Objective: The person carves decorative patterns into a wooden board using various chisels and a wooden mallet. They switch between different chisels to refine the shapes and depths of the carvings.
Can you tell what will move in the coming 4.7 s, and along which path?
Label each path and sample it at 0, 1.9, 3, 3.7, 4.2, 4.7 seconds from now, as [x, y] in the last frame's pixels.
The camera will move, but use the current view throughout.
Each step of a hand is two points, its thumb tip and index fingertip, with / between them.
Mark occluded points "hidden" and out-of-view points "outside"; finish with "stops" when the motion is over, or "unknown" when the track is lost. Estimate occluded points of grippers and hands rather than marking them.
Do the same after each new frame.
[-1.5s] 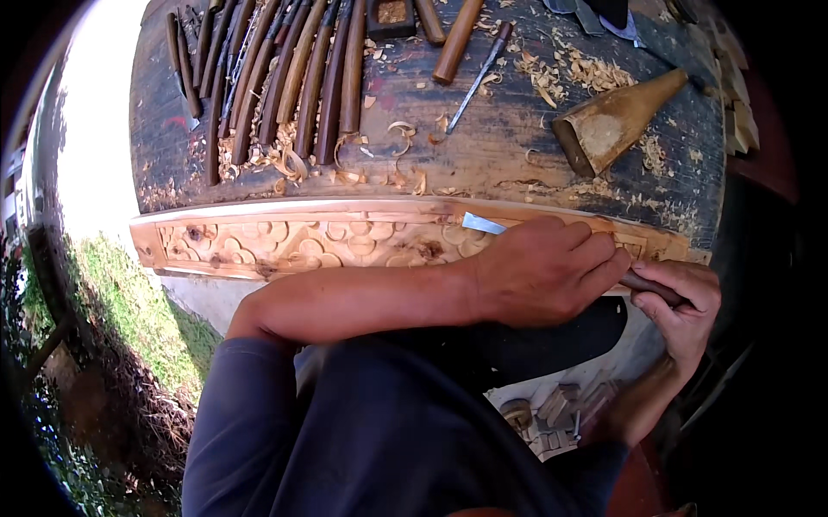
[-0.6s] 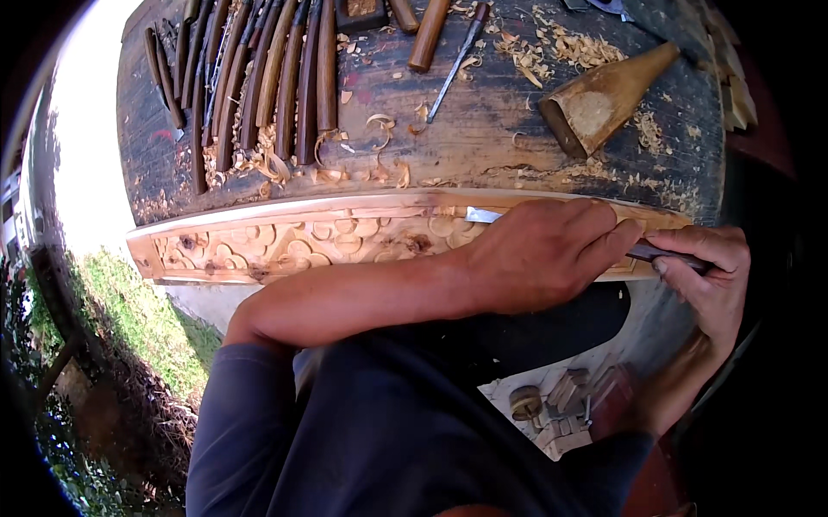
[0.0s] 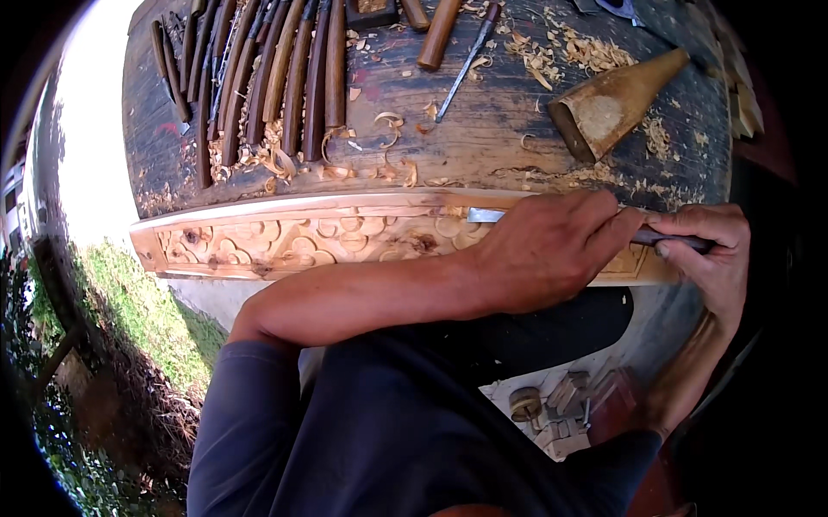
flat chisel with long dark wooden handle: [599, 229] [586, 228] [602, 275] [604, 257] [603, 245] [593, 237]
left hand: [594, 249]/[634, 215] [613, 252]/[611, 223] [591, 297]/[640, 271] [608, 282]/[642, 247] [606, 268]/[638, 237] [597, 259]/[625, 226]
right hand: [658, 247]/[655, 219] [770, 246]/[690, 203] [645, 323]/[652, 293] [663, 292]/[662, 259] [663, 276]/[663, 247] [657, 263]/[652, 233]

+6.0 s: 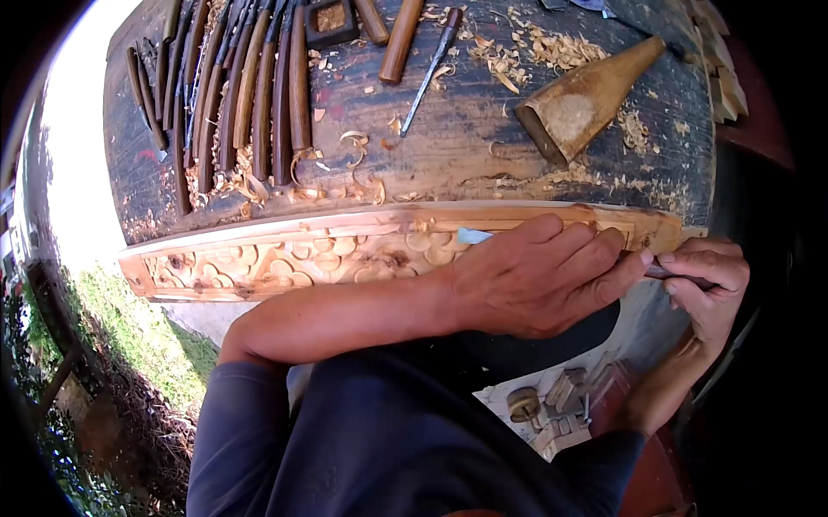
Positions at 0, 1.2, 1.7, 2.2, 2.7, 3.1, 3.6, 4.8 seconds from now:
flat chisel with long dark wooden handle: [598, 257] [590, 235] [591, 238] [589, 235] [585, 233] [584, 237] [574, 233] [585, 279]
left hand: [587, 283]/[637, 245] [578, 260]/[623, 210] [585, 263]/[630, 219] [584, 258]/[628, 211] [586, 256]/[618, 212] [595, 260]/[615, 218] [584, 257]/[604, 219] [570, 304]/[620, 274]
right hand: [660, 276]/[662, 250] [654, 247]/[649, 226] [657, 256]/[653, 232] [658, 251]/[653, 227] [652, 246]/[648, 226] [649, 251]/[647, 232] [636, 247]/[634, 225] [635, 318]/[646, 292]

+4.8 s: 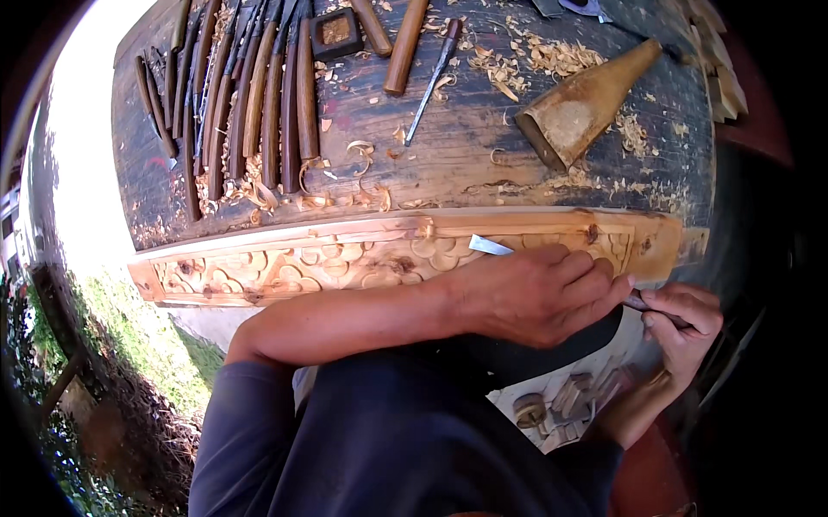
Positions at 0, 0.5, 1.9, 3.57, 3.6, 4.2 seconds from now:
flat chisel with long dark wooden handle: [586, 282] [587, 274] [561, 257] [486, 395] [482, 395] [542, 346]
left hand: [571, 307]/[619, 275] [578, 304]/[622, 265] [589, 280]/[592, 248] [468, 383]/[496, 347] [463, 377]/[486, 342] [430, 243]/[450, 220]
right hand: [636, 319]/[646, 293] [637, 305]/[643, 282] [622, 284]/[623, 260] [525, 406]/[509, 352] [531, 409]/[514, 357] [537, 367]/[560, 352]

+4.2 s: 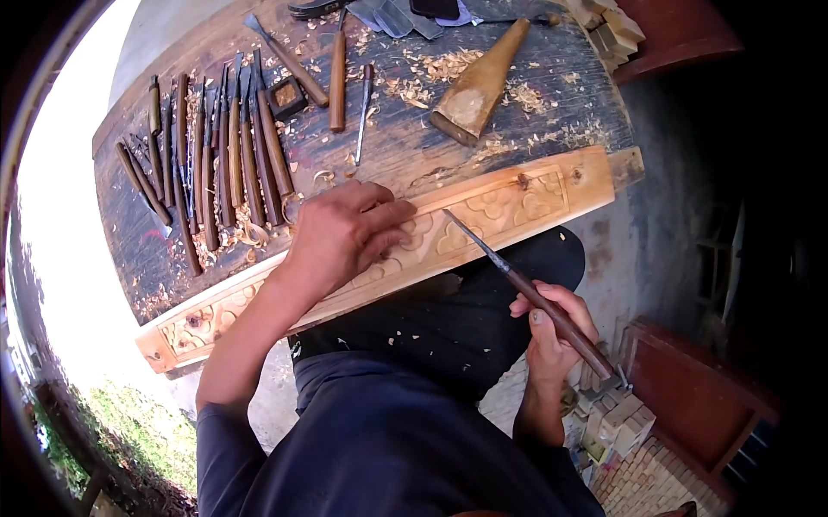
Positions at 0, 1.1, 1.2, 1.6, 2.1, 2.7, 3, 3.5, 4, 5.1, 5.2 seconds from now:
flat chisel with long dark wooden handle: [523, 287] [439, 321] [438, 321] [441, 320] [453, 315] [445, 312] [493, 287] [462, 305] [438, 169] [299, 109] [339, 163]
left hand: [398, 237]/[407, 211] [412, 300]/[404, 261] [414, 300]/[407, 263] [413, 297]/[405, 260] [414, 295]/[405, 256] [406, 290]/[396, 253] [384, 269]/[363, 222] [417, 301]/[411, 272] [346, 287]/[332, 272] [359, 310]/[324, 269] [356, 331]/[313, 260]
right hand: [528, 308]/[540, 284] [438, 340]/[435, 301] [439, 337]/[436, 302] [441, 337]/[437, 303] [455, 317]/[445, 288] [446, 319]/[441, 285] [490, 312]/[496, 274] [451, 325]/[464, 303] [407, 173]/[409, 129] [269, 127]/[299, 105] [291, 161]/[308, 140]

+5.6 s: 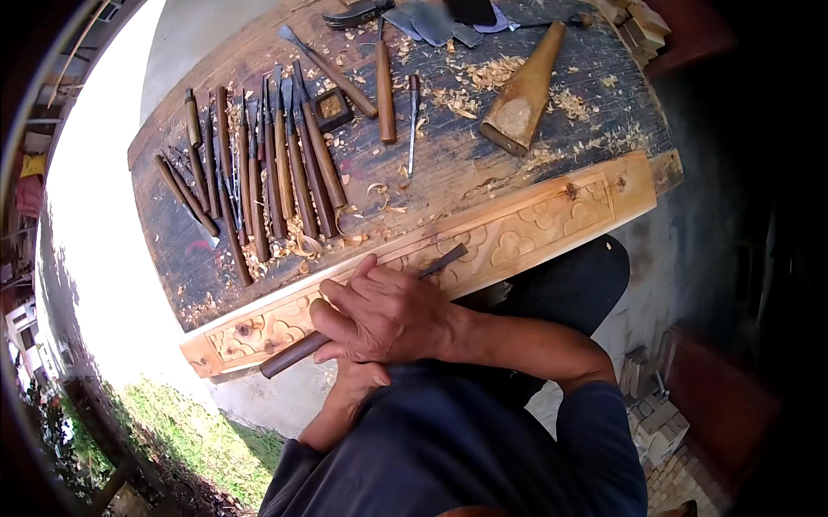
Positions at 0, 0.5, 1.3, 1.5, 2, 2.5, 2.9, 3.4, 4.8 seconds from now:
left hand: [390, 374]/[381, 309] [394, 387]/[386, 330] [402, 397]/[392, 346] [398, 390]/[389, 342] [387, 376]/[383, 344] [394, 390]/[392, 334] [396, 384]/[385, 333] [386, 367]/[373, 322] [382, 370]/[365, 311]
right hand: [328, 348]/[337, 309] [332, 372]/[356, 337] [337, 367]/[347, 332] [330, 372]/[358, 336] [326, 360]/[351, 327] [328, 370]/[359, 336] [319, 366]/[345, 328] [320, 348]/[345, 315] [321, 352]/[352, 319]

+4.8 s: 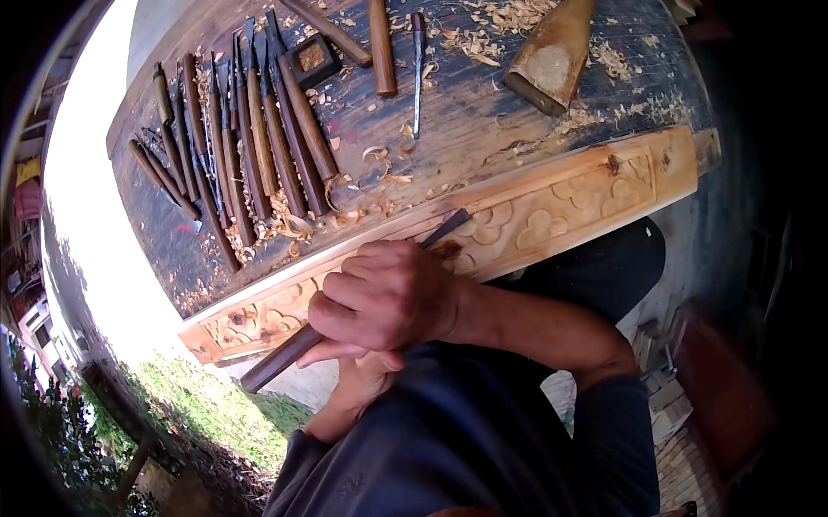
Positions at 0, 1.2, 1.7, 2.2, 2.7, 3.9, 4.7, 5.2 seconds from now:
flat chisel with long dark wooden handle: [358, 297] [356, 288] [361, 272] [364, 316] [365, 307] [366, 288] [530, 211] [598, 265]
left hand: [387, 363]/[369, 288] [373, 348]/[363, 298] [362, 332]/[354, 268] [373, 382]/[379, 326] [350, 379]/[375, 327] [356, 348]/[369, 304] [440, 367]/[404, 283] [531, 278]/[548, 239]
right hand: [317, 350]/[349, 315] [317, 335]/[341, 304] [317, 318]/[343, 291] [332, 370]/[348, 338] [328, 368]/[349, 335] [321, 346]/[349, 311] [472, 195]/[531, 191] [614, 274]/[590, 240]

